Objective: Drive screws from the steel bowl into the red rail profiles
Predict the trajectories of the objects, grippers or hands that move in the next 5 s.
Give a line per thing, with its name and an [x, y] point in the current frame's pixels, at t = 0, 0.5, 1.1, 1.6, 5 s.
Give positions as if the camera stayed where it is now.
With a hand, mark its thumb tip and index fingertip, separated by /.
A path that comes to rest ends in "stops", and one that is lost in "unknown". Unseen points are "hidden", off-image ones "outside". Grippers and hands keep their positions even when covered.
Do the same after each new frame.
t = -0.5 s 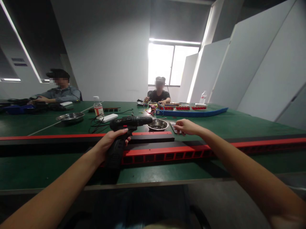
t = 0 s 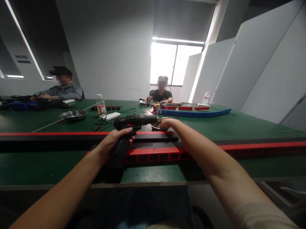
black cordless drill: [127, 128] [127, 129] [127, 129] [129, 132] [159, 110]
left hand: [132, 131]/[134, 133] [132, 131]/[133, 133] [132, 131]/[134, 134] [135, 133]/[135, 138] [143, 121]/[129, 113]

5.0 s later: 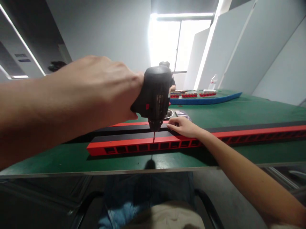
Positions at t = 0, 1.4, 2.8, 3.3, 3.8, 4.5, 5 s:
black cordless drill: [154, 95] [151, 92] [149, 92] [126, 99] [136, 108] [125, 113] [130, 115]
left hand: [137, 109]/[121, 101] [143, 102]/[137, 89] [142, 103]/[138, 91] [124, 113]/[130, 106] [136, 126]/[138, 118] [133, 116]/[130, 122] [136, 115]/[137, 120]
right hand: [167, 126]/[170, 130] [167, 126]/[170, 130] [170, 127]/[169, 130] [172, 127]/[172, 128] [185, 126]/[184, 125] [167, 113]/[170, 116] [161, 118]/[164, 115]

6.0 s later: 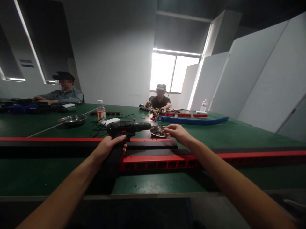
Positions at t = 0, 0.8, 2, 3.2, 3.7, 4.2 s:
black cordless drill: [121, 135] [122, 141] [122, 140] [97, 121] hidden hidden
left hand: [128, 137]/[127, 141] [129, 143]/[127, 148] [129, 143]/[127, 148] [108, 129]/[100, 135] unknown
right hand: [163, 130]/[163, 132] [171, 138]/[170, 135] [171, 136]/[171, 141] [170, 138]/[168, 141] stops

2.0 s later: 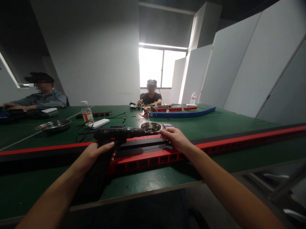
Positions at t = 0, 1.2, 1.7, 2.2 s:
black cordless drill: [109, 141] [74, 124] hidden hidden
left hand: [116, 144]/[116, 149] [88, 132]/[81, 139] unknown

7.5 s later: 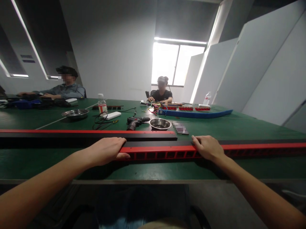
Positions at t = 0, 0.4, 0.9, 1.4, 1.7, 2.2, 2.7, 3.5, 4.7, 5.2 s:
red and black rail profile: [206, 150] [204, 150] [201, 155] [204, 157] [204, 155] [204, 150] [204, 155] [206, 157] [203, 152] [203, 152]
left hand: [129, 156]/[125, 146] [127, 158]/[125, 144] [123, 160]/[123, 147] [124, 167]/[125, 150] [122, 161]/[129, 142] [123, 154]/[126, 140] [124, 161]/[125, 150] [125, 162]/[131, 148] [131, 136]/[130, 134] [137, 124]/[134, 124]
right hand: [192, 137]/[194, 146] [197, 140]/[198, 146] [198, 145]/[200, 146] [199, 149]/[204, 148] [195, 150]/[202, 148] [189, 153]/[195, 143] [195, 160]/[202, 150] [197, 158]/[200, 150] [192, 141]/[191, 139] [157, 126]/[159, 126]

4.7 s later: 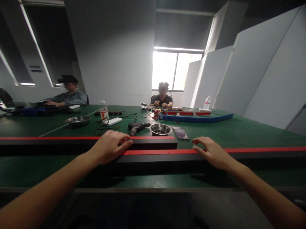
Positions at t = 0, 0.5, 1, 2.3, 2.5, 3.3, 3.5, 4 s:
black cordless drill: [136, 128] [140, 127] [140, 127] [132, 98] [122, 114] [121, 128] stops
left hand: [132, 142]/[130, 140] [138, 130]/[134, 129] [139, 127]/[137, 127] [136, 95]/[140, 97] [128, 112]/[134, 115] [125, 127]/[131, 128] stops
right hand: [192, 146]/[192, 144] [157, 132]/[160, 131] [160, 134]/[155, 132] [158, 135]/[154, 131] [158, 135]/[155, 132] [159, 133]/[159, 134] [158, 128]/[158, 128] [158, 120]/[158, 120]

